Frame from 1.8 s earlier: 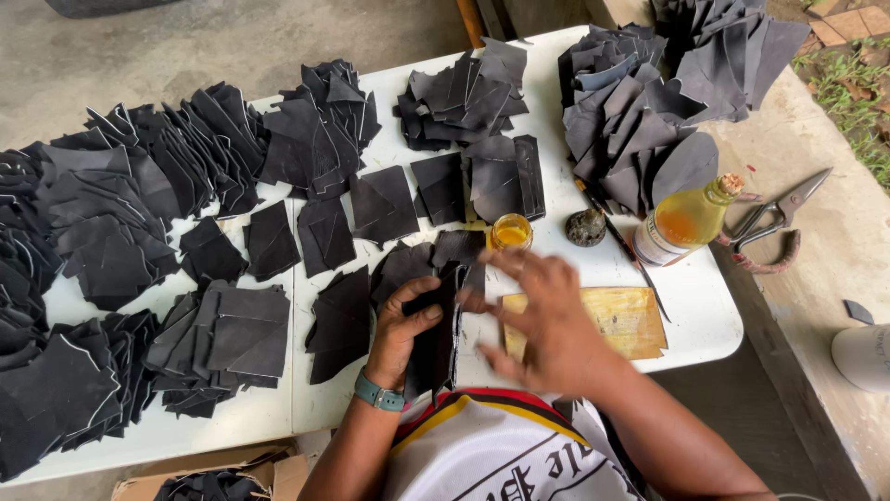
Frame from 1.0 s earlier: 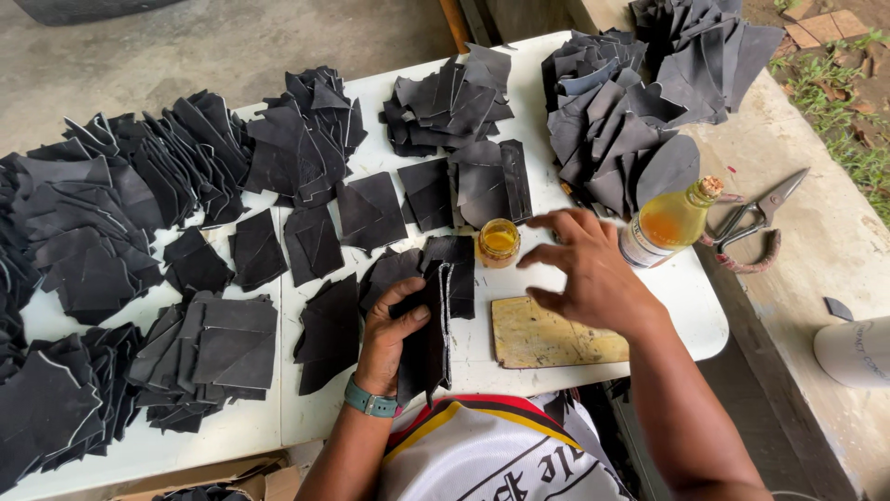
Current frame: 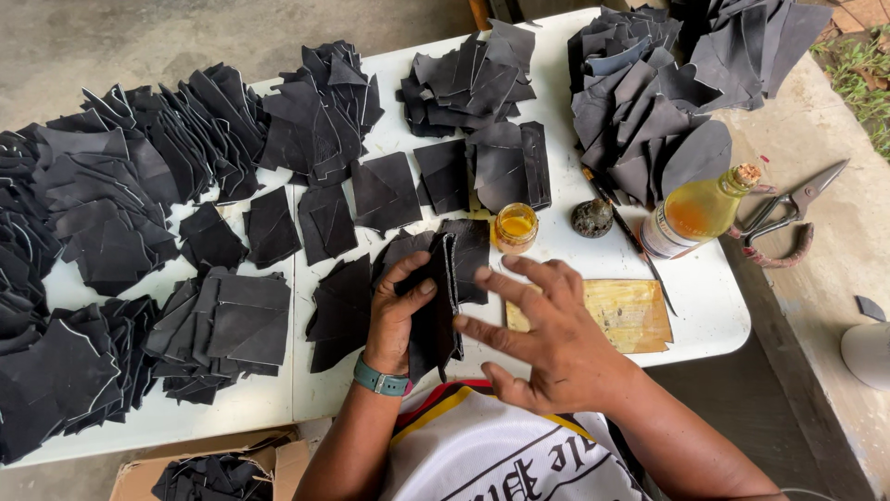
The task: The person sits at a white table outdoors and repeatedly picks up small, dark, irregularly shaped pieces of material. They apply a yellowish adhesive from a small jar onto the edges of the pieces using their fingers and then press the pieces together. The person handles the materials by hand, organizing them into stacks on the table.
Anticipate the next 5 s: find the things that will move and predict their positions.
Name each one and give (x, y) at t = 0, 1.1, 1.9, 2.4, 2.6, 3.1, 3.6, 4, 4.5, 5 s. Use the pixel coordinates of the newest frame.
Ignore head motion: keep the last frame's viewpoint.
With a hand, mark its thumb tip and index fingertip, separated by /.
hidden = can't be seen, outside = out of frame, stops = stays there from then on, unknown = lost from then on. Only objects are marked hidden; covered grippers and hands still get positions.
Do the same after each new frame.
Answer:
stack of black leather pieces: (434, 309) (421, 309) (435, 321) (437, 335) (436, 335) (429, 330) (428, 326) (426, 319) (435, 319) (435, 334)
left hand: (431, 284)/(429, 259) (420, 282)/(414, 255) (428, 292)/(427, 271) (433, 302)/(432, 283) (433, 303)/(432, 284) (427, 298)/(428, 276) (423, 295)/(423, 273) (420, 290)/(417, 269) (428, 294)/(424, 272) (434, 303)/(430, 283)
right hand: (491, 372)/(465, 330) (485, 397)/(455, 345) (480, 377)/(458, 332) (476, 349)/(454, 291) (486, 335)/(462, 277) (486, 336)/(463, 282) (479, 375)/(454, 326) (480, 410)/(462, 366) (470, 374)/(461, 324) (475, 322)/(463, 264)

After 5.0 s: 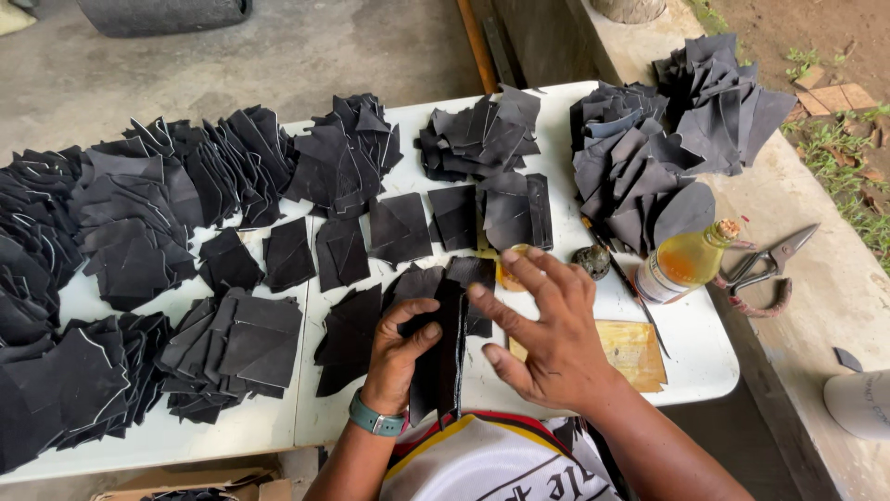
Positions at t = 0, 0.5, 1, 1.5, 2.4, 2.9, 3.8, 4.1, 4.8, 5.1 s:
stack of black leather pieces: (439, 356) (419, 354) (245, 394) (291, 419) (285, 397) (271, 407) stops
jagged black leather piece: (414, 283) (414, 283) (414, 283) (414, 283) (414, 283) (414, 283) (425, 307) (423, 296) (448, 291) (455, 278)
left hand: (440, 325)/(437, 307) (414, 328)/(412, 307) (233, 371)/(221, 350) (300, 405)/(311, 366) (293, 376)/(273, 351) (407, 319)/(398, 291) (425, 299)/(402, 258) (415, 277)/(404, 261) (429, 277)/(423, 257) (391, 307)/(390, 297)
right hand: (483, 341)/(474, 286) (509, 314)/(517, 255) (480, 323)/(497, 251) (487, 311)/(505, 242) (477, 312)/(482, 239) (524, 272)/(537, 198) (483, 335)/(490, 258) (482, 332)/(491, 255) (459, 306)/(504, 228) (469, 292)/(508, 215)

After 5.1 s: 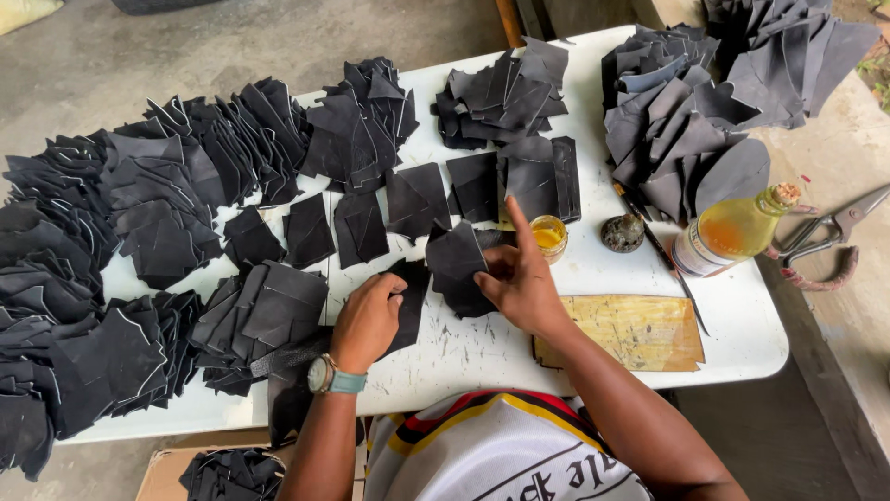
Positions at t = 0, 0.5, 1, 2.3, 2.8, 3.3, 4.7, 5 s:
jagged black leather piece: (459, 269) (487, 305) (471, 287) (474, 223) (501, 193) (495, 195) (503, 201) (503, 201)
oblong black leather piece: (495, 246) (495, 246) (495, 284) (495, 219) (522, 192) (516, 193) hidden hidden
small glass jar of yellow glue: (547, 239) (547, 239) (547, 239) (548, 251) (546, 251) (540, 253) (574, 278) (574, 278)
left hand: (402, 296)/(401, 286) (468, 285)/(469, 254) (479, 269)/(479, 245) (469, 209)/(454, 185) (492, 178)/(489, 158) (491, 182)/(474, 169) (315, 383)/(310, 331) (311, 379)/(314, 338)
right hand: (479, 280)/(518, 199) (505, 318)/(542, 233) (565, 276)/(631, 207) (546, 272)/(595, 182) (545, 275)/(589, 194) (540, 279)/(578, 196) (501, 341)/(510, 275) (496, 344)/(505, 277)

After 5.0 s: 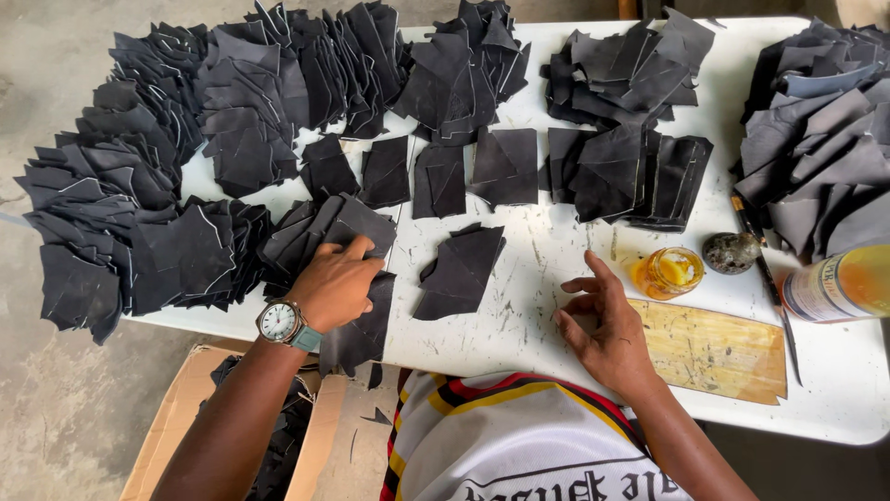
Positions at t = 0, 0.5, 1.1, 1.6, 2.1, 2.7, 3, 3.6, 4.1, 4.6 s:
small rectangular black leather piece: (385, 171) (385, 171) (385, 171) (387, 177) (382, 145) (518, 244) (513, 225) (522, 226) (514, 227) (535, 256)
left hand: (368, 308)/(377, 270) (370, 304)/(367, 273) (373, 287)/(374, 240) (392, 167)/(372, 142) (385, 141)/(372, 117) (491, 216)/(493, 188) (484, 198)/(476, 183) (478, 225)/(484, 217) (485, 224)/(495, 223) (508, 247)/(508, 234)
right hand: (561, 320)/(591, 254) (557, 318)/(585, 251) (557, 323)/(583, 254) (559, 321)/(586, 252) (563, 323)/(598, 255) (533, 338)/(558, 229) (545, 284)/(597, 205) (548, 262)/(587, 206) (539, 282)/(563, 219) (589, 273)/(578, 206)

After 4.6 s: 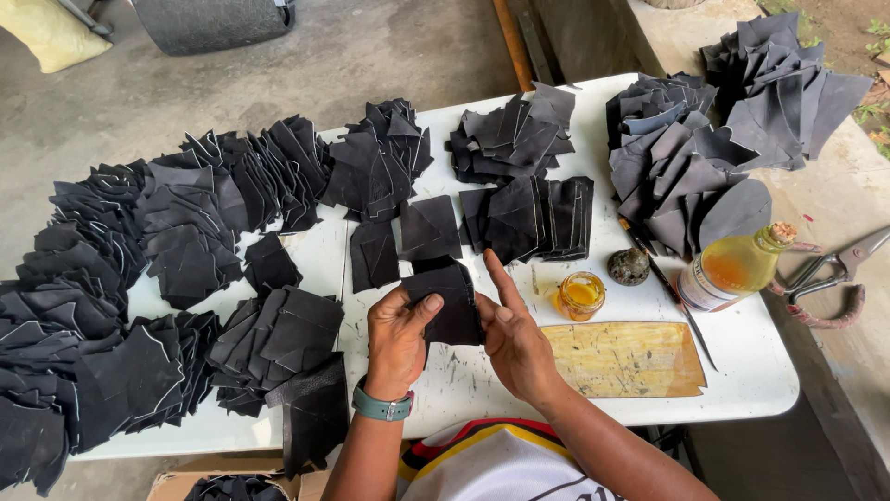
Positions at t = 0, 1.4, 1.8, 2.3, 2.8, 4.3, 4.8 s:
small rectangular black leather piece: (445, 303) (504, 221) (497, 221) (497, 221) (497, 221) hidden hidden
square black leather piece: (430, 228) (430, 228) (430, 228) (434, 244) (431, 241) (483, 221) (475, 223)
left hand: (437, 301)/(436, 289) (500, 214)/(467, 194) (419, 209)/(419, 194) (435, 241)/(424, 217) (427, 232)/(423, 206) (478, 208)/(481, 187) (420, 207)/(421, 195)
right hand: (501, 309)/(486, 254) (561, 311)/(573, 258) (541, 321)/(550, 274) (532, 330)/(546, 281) (515, 305)/(532, 253) (510, 343)/(492, 296) (495, 326)/(486, 286)

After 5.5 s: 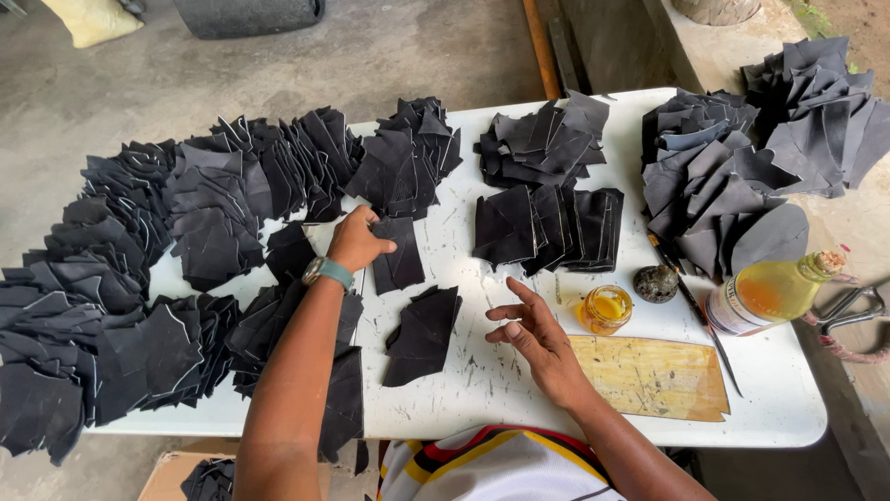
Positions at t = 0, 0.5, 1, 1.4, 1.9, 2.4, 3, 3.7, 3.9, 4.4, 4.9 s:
narrow rectangular black leather piece: (396, 255) (458, 304) (425, 276) (478, 243) (494, 235) stops
angular black leather piece: (289, 252) (289, 252) (289, 252) (289, 252) (289, 252) (296, 252) (291, 245) (400, 300) (429, 324) (403, 323) (399, 283)
left hand: (393, 250)/(374, 225) (440, 290)/(434, 266) (411, 258)/(402, 231) (466, 231)/(459, 203) (460, 212)/(448, 195) (300, 255)/(269, 255) (285, 237)/(266, 226) (394, 279)/(400, 252) (413, 292)/(417, 271) (401, 298)/(404, 275) (379, 273)/(380, 241)
right hand: (510, 324)/(509, 282) (521, 275)/(487, 240) (570, 296)/(504, 275) (514, 354)/(491, 317) (499, 345)/(496, 299) (504, 333)/(504, 289) (516, 325)/(515, 284) (483, 319)/(502, 251) (451, 309)/(480, 230) (525, 244)/(547, 217) (448, 362)/(447, 295)

